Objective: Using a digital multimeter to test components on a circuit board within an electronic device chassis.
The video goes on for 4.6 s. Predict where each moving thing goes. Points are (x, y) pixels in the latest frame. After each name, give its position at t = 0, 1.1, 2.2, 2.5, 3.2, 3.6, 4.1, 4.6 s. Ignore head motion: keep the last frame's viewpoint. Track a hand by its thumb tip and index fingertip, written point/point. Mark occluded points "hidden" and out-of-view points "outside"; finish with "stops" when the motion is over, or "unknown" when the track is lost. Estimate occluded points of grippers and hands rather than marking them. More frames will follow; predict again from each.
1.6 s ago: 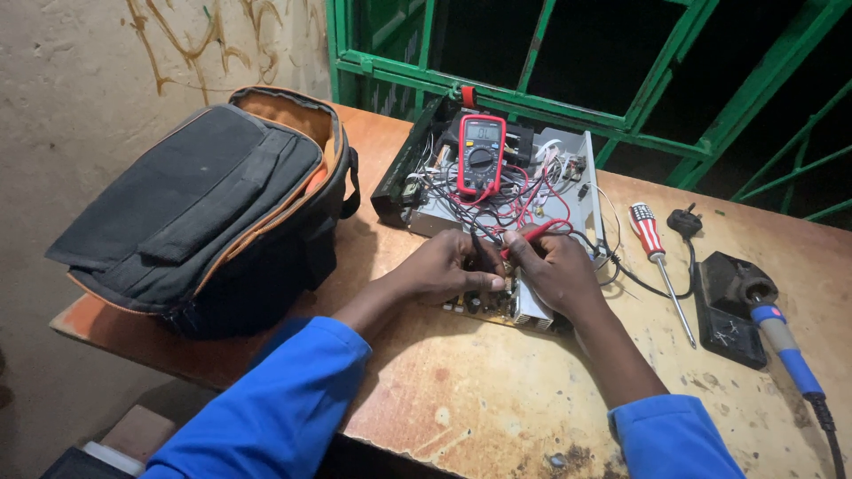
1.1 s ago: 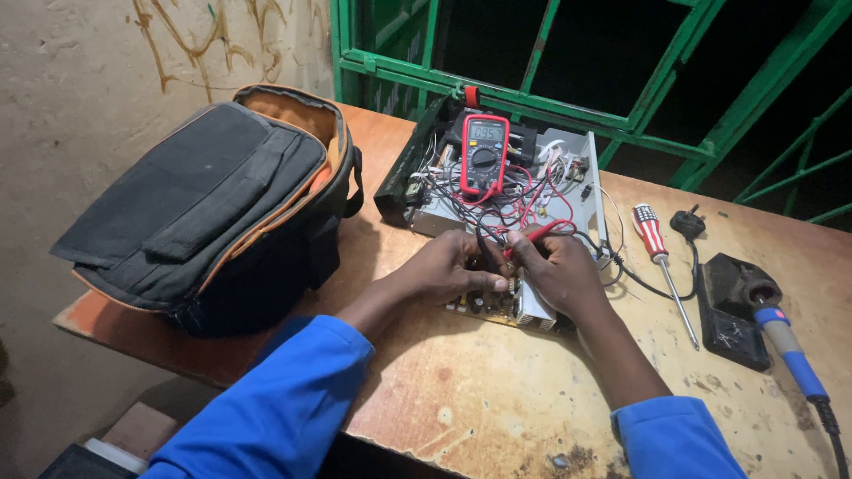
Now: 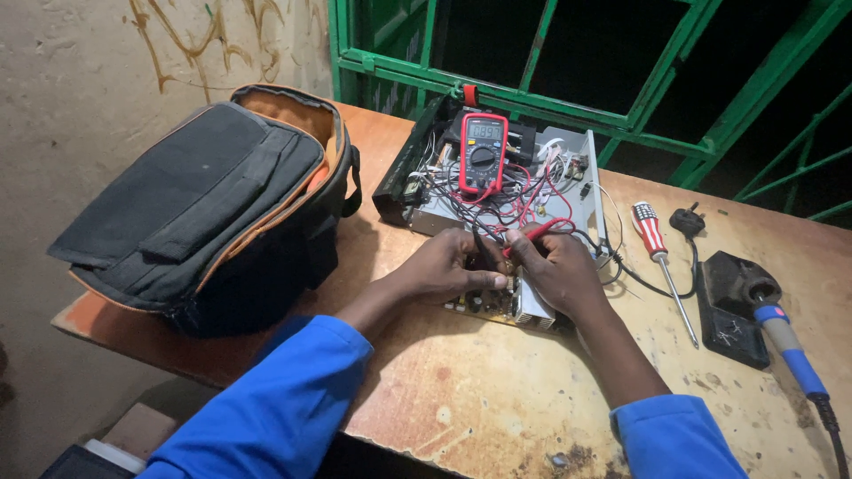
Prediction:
black multimeter probe: (481, 249) (477, 241) (461, 217) (453, 206) (459, 217) (458, 216) (457, 215) (468, 229)
left hand: (507, 288)/(506, 276) (503, 273)/(505, 265) (485, 235)/(483, 231) (472, 223)/(468, 223) (478, 239)/(475, 234) (475, 238)/(474, 235) (476, 236)/(473, 234) (486, 259)/(484, 250)

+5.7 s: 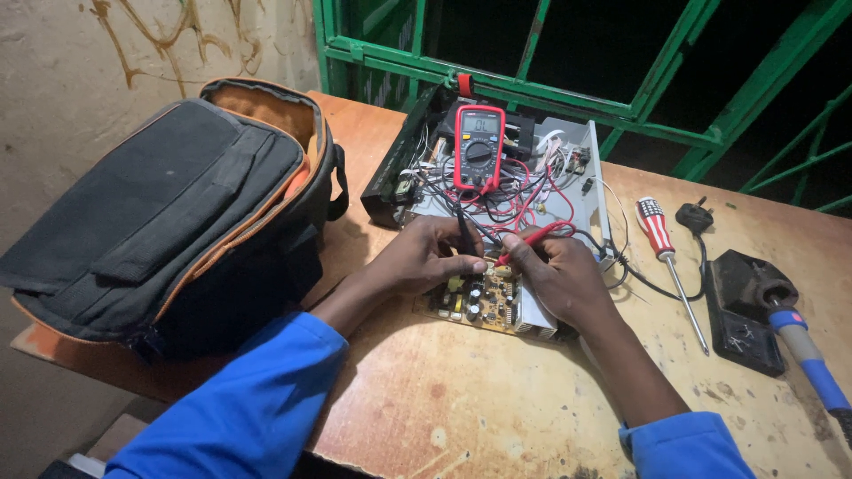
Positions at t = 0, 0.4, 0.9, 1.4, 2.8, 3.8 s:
red multimeter probe: (527, 241) (527, 241) (530, 240) (531, 240) (545, 200) (515, 219)
black multimeter probe: (466, 234) (466, 234) (463, 227) (445, 212) (471, 180) (466, 205)
circuit board with heatsink: (489, 298) (489, 298) (489, 298) (489, 298) (489, 298) (507, 299)
left hand: (485, 268)/(483, 257) (485, 267)/(484, 257) (486, 256)/(482, 249) (464, 224)/(460, 225) (479, 203)/(465, 163) (479, 330)/(506, 276)
right hand: (514, 239)/(514, 266) (514, 240)/(513, 266) (515, 236)/(510, 257) (512, 240)/(506, 256) (530, 197)/(521, 191) (521, 212)/(511, 220)

